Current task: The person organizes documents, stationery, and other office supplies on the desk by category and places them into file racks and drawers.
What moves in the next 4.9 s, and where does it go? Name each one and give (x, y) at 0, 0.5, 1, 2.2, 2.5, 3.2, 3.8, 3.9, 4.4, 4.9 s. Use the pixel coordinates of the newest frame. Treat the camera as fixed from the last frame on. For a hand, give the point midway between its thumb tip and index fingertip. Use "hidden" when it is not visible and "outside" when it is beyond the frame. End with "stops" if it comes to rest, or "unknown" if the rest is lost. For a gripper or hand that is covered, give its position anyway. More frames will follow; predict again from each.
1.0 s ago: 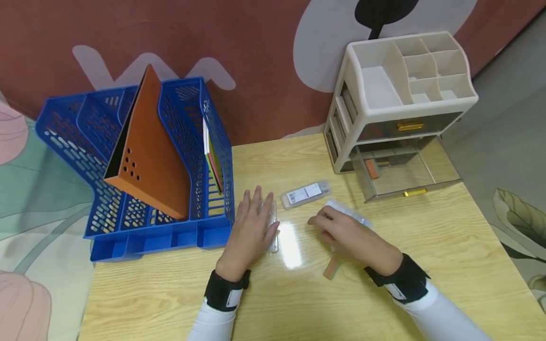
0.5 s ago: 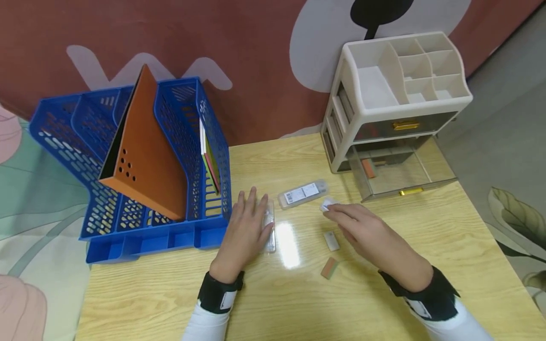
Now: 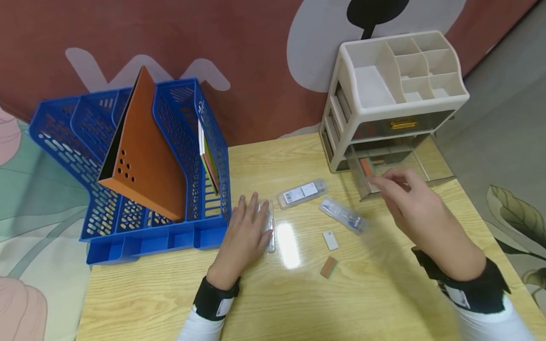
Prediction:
pink eraser: hidden (393, 167) (384, 160) stops
left hand: (272, 216) (271, 223) (270, 232) (270, 226) (271, 221) (277, 215) (285, 218) (285, 219) (288, 221) (288, 228)
right hand: (377, 185) (387, 165) (380, 161) (359, 197) (348, 212) (332, 231) (327, 238) (329, 238) (332, 232) (350, 216)

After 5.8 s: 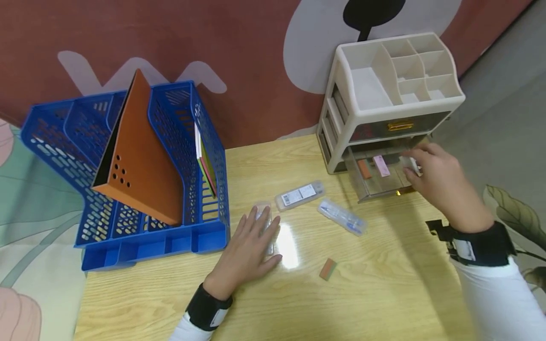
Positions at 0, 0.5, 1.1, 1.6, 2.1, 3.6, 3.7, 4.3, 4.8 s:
white eraser: (415, 166) (398, 160) stops
left hand: (282, 238) (278, 240) (275, 237) (272, 234) stops
right hand: (406, 162) (396, 160) (393, 161) (390, 164) (357, 195) (325, 277) (324, 278) (322, 272) (329, 253)

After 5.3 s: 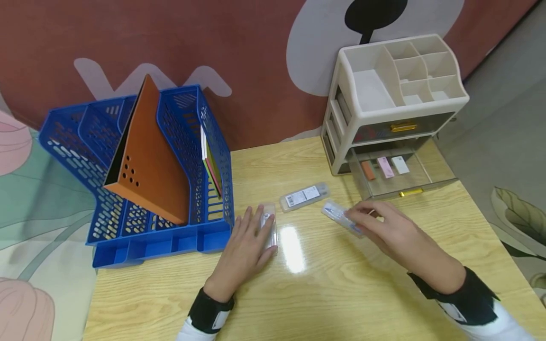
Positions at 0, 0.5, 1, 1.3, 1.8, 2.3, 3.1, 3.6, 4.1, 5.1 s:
translucent middle drawer with gold handle: (402, 171) (402, 171) (402, 171) (402, 171) (402, 171) (402, 171) (402, 171) (402, 171) (399, 171) (394, 161)
right hand: (354, 222) (389, 180) (411, 162) (416, 162) (413, 156) (413, 157) (439, 168) (437, 191) (423, 192) (412, 174)

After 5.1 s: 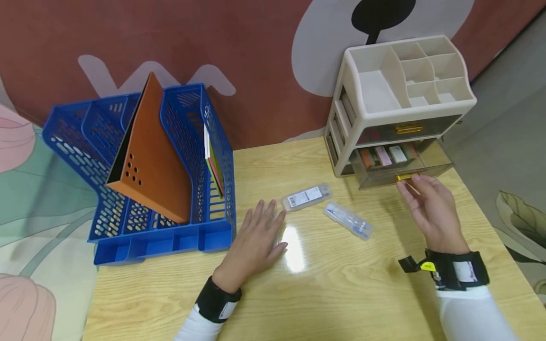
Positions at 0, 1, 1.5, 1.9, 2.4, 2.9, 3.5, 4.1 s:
translucent middle drawer with gold handle: (400, 164) (388, 152) stops
translucent bottom drawer with gold handle: hidden (375, 167) (375, 167) (375, 167) (378, 166) (380, 168) (386, 177) (390, 184)
right hand: (417, 177) (403, 151) (406, 152) (394, 161) (388, 161) (390, 169) (400, 187) (406, 202)

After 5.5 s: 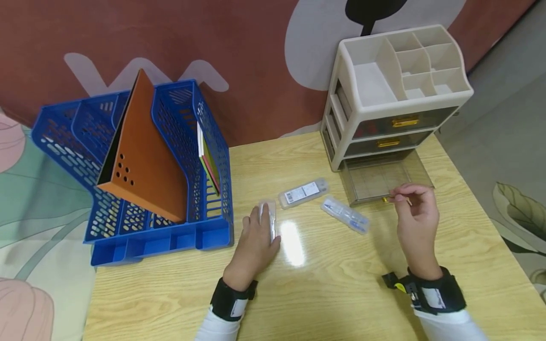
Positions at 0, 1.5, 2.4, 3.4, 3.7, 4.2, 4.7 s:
clear plastic stationery case: (270, 223) (279, 209) (301, 227) (338, 191) (364, 184) (378, 178) (371, 171)
left hand: (275, 220) (275, 215) (293, 238) (277, 218) (273, 218) (271, 220) (274, 225)
right hand: (402, 192) (321, 207) (309, 231) (350, 204) (374, 195) (388, 186) (382, 179)

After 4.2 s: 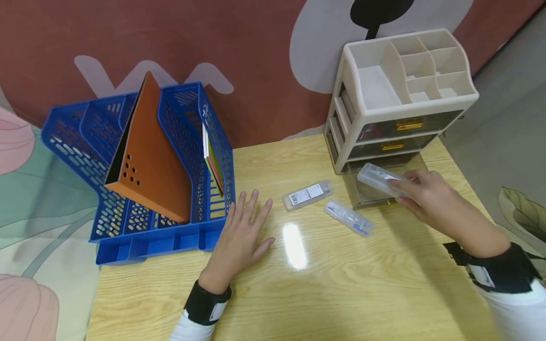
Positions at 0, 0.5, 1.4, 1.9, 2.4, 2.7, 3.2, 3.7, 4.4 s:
clear plastic stationery case: (382, 181) (375, 173) (362, 179) stops
left hand: (274, 221) (277, 226) (276, 228) (276, 226) (286, 217) (294, 211) (300, 205) (304, 204) (306, 198)
right hand: (392, 189) (386, 182) (367, 179) (365, 179) (369, 183) (361, 189) (344, 199) (332, 208) (331, 207)

